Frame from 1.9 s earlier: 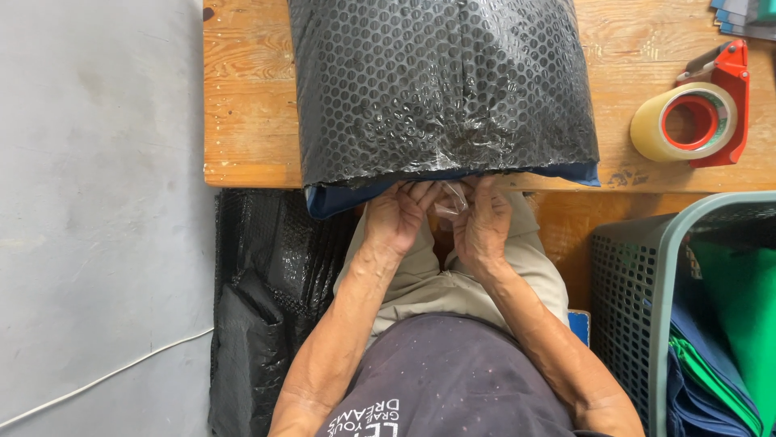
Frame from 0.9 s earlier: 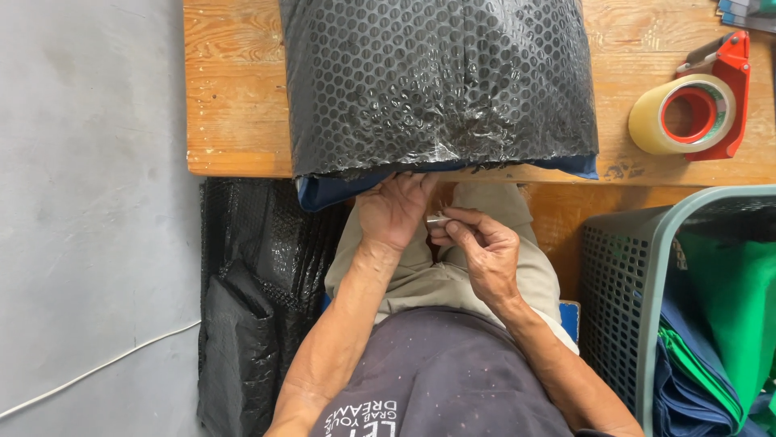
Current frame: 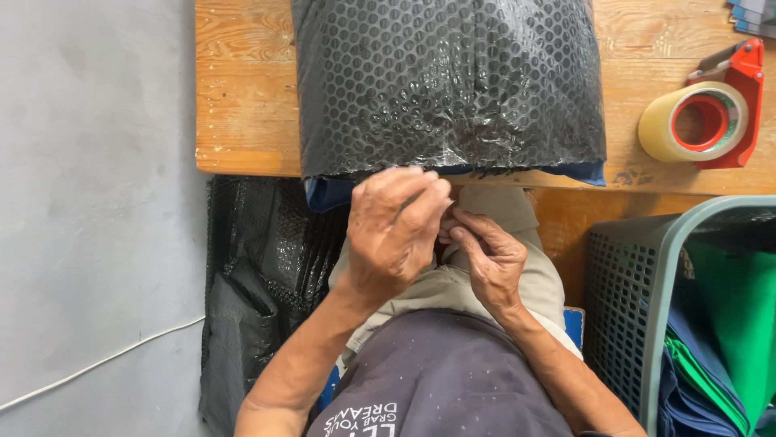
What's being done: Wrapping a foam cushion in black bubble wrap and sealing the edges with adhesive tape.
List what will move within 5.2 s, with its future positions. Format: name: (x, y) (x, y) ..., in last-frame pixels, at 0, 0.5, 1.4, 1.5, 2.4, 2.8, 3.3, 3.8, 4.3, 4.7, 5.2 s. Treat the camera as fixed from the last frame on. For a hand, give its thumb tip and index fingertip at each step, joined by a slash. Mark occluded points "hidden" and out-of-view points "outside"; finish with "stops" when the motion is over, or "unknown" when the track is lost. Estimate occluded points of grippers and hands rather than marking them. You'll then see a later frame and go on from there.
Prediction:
cushion in black bubble wrap: (449, 85) (450, 85) (442, 95) (439, 94) (427, 81) (429, 82) (432, 81) (427, 77) (427, 71) (433, 71) (432, 77)
strip of clear tape: (450, 210) (453, 203) (438, 205) (435, 203) (395, 186) (400, 168) (396, 153) (381, 138) (402, 136) (420, 127) (406, 141)
left hand: (451, 202)/(452, 186) (462, 164)/(481, 146) (450, 174)/(459, 163) (447, 175)/(454, 167) (423, 165)/(429, 159) (416, 171)/(425, 167) (413, 176)/(418, 174) (426, 157)/(418, 168) (428, 155)/(415, 162) (427, 118)/(406, 74) (423, 108)/(399, 80)
right hand: (451, 229)/(451, 214) (449, 228)/(448, 214) (459, 221)/(447, 217) (452, 216)/(442, 213) (440, 191)/(435, 186) (441, 172)/(443, 161) (441, 142)/(447, 139) (437, 121)/(488, 93) (443, 97)/(483, 50) (443, 118)/(481, 48) (416, 139)/(479, 52)

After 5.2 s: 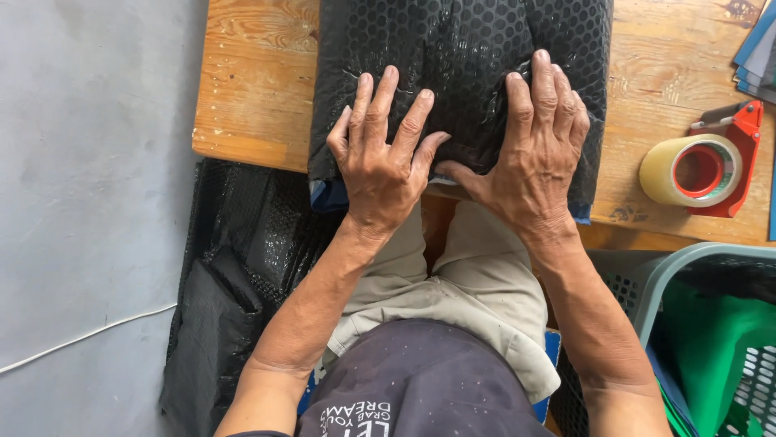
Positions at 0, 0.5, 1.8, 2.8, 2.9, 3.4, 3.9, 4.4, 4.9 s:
cushion in black bubble wrap: (460, 95) (460, 95) (460, 99) (461, 97) (464, 93) (439, 85) (463, 88) (469, 84) (440, 91)
strip of clear tape: (449, 170) (457, 163) (432, 164) stops
left hand: (446, 125)/(429, 94) (448, 151)/(430, 99) (430, 181)/(430, 101) (445, 186)/(444, 161) (449, 186)/(448, 154) (413, 154)/(419, 138) (318, 185)/(324, 147) (355, 157)/(337, 140) (316, 173)/(297, 153)
right hand: (435, 154)/(512, 78) (464, 146)/(510, 86) (482, 173)/(511, 87) (474, 135)/(507, 81) (473, 136)/(507, 83) (439, 159)/(496, 86) (455, 211)/(436, 190) (519, 135)/(446, 108) (519, 198)/(460, 187)

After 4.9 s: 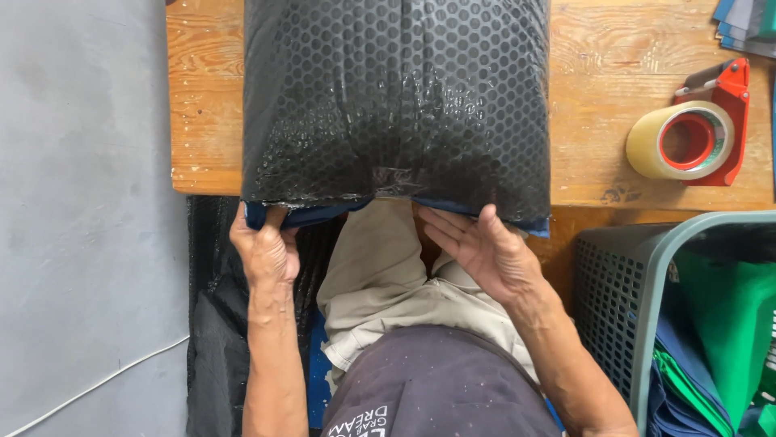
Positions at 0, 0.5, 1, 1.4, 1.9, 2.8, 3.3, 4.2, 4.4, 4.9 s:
cushion in black bubble wrap: (396, 102) (409, 102) (414, 95) (414, 92) (416, 83) (413, 82) (417, 108) stops
red tape dispenser with tape roll: (692, 132) (692, 132) (692, 132) (692, 132) (692, 132) (692, 132) (676, 180) (502, 284) (494, 290) (502, 293)
left hand: (291, 200)/(268, 183) (494, 243)/(494, 195) (520, 186)/(520, 193) (513, 176)/(515, 189) (537, 184)/(532, 185) (518, 186)/(519, 185) (547, 230)/(537, 201) (465, 248)/(453, 227) (445, 245)/(430, 225) (425, 238)/(427, 241)
right hand: (492, 202)/(437, 193) (541, 233)/(572, 191) (529, 201)/(537, 188) (533, 200)/(550, 182) (540, 186)/(546, 190) (628, 152)/(656, 157) (697, 194)/(726, 173) (522, 292)/(502, 270) (519, 300)/(495, 277) (544, 312)/(510, 285)

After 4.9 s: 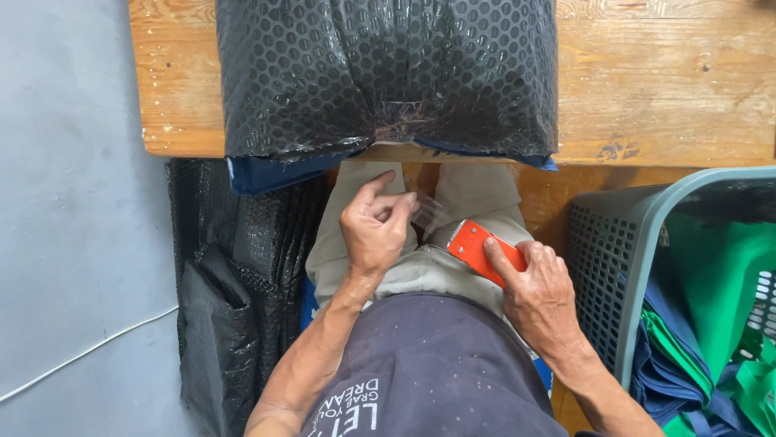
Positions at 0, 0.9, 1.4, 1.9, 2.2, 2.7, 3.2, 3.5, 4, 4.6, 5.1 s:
cushion in black bubble wrap: (389, 68) (389, 68) (389, 68) (389, 68) (389, 68) (385, 43) (390, 31) (389, 25) (386, 19) (378, 23) (373, 18)
red tape dispenser with tape roll: (487, 254) (514, 242) (725, 79) (717, 90) stops
strip of clear tape: (428, 212) (478, 215) (514, 216) (515, 222) (524, 259) (613, 212) (535, 183) (527, 176) (525, 165) stops
left hand: (408, 196)/(410, 199) (571, 303)/(571, 269) (451, 197)/(468, 180) (445, 183)/(477, 186) (488, 213)/(495, 213) (535, 185)/(557, 136) (544, 120)/(552, 124) (548, 120)/(552, 122) (539, 121)/(545, 125) (533, 136)/(543, 131) (548, 142)/(543, 130)
right hand: (530, 272)/(496, 244) (522, 273)/(528, 232) (735, 98)/(738, 81) (525, 233)/(528, 228) (557, 278)/(549, 274) (626, 233)/(621, 217) (547, 206)/(553, 183) (541, 192)/(551, 166) (530, 165)/(544, 131) (522, 167)/(538, 135) (512, 170)/(530, 140)

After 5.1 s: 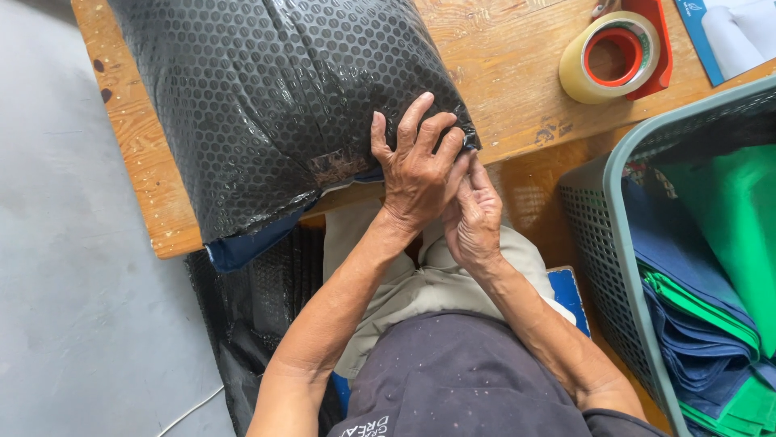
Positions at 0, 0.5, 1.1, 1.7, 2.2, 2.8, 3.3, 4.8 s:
left hand: (472, 146)/(460, 139) (459, 136)/(464, 146) (447, 137)/(461, 141) (453, 141)/(459, 145) (457, 143)/(459, 145) (448, 149)/(454, 158) (442, 153)/(451, 158) (437, 160)/(440, 162)
right hand: (457, 179)/(466, 148) (469, 176)/(469, 147) (468, 174)/(468, 144) (467, 177)/(477, 159) (465, 176)/(467, 152) (463, 178)/(464, 154) (450, 183)/(458, 137) (468, 189)/(451, 188)

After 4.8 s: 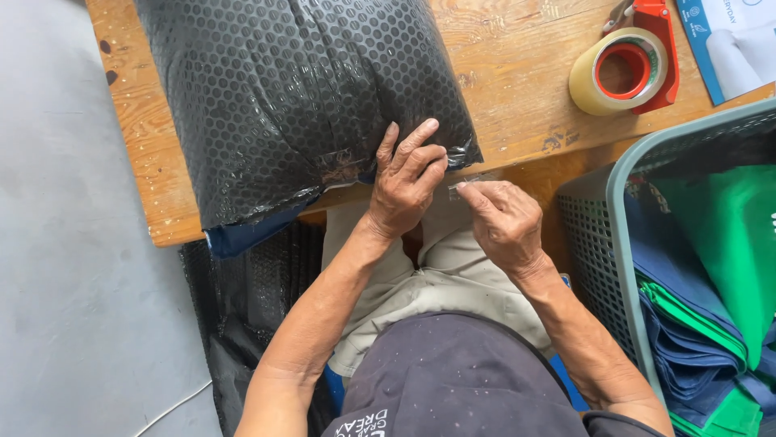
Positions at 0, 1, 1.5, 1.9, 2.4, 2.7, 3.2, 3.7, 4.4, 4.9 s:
cushion in black bubble wrap: (312, 95) (308, 96) (300, 94) (296, 96) (293, 94) (289, 91) (289, 86) stops
strip of clear tape: (468, 182) (450, 153) (447, 152) (441, 155) (431, 154) (430, 155) (430, 153) (427, 158) (431, 158) (432, 154)
left hand: (445, 160)/(448, 163) (434, 169)/(437, 168) (423, 177)/(437, 155) (414, 178)/(425, 150) (410, 198)/(395, 194) (411, 172)/(411, 169) (406, 159)/(405, 153) (411, 157)/(409, 157) (425, 138)/(399, 143) (428, 140)/(401, 149)
right hand: (474, 190)/(457, 189) (444, 133)/(490, 104) (444, 125)/(449, 130) (448, 135)/(442, 135) (409, 154)/(436, 129) (400, 155)/(425, 134) (420, 160)/(436, 134) (415, 147)/(432, 130) (429, 154)/(443, 127) (426, 145)/(443, 119)

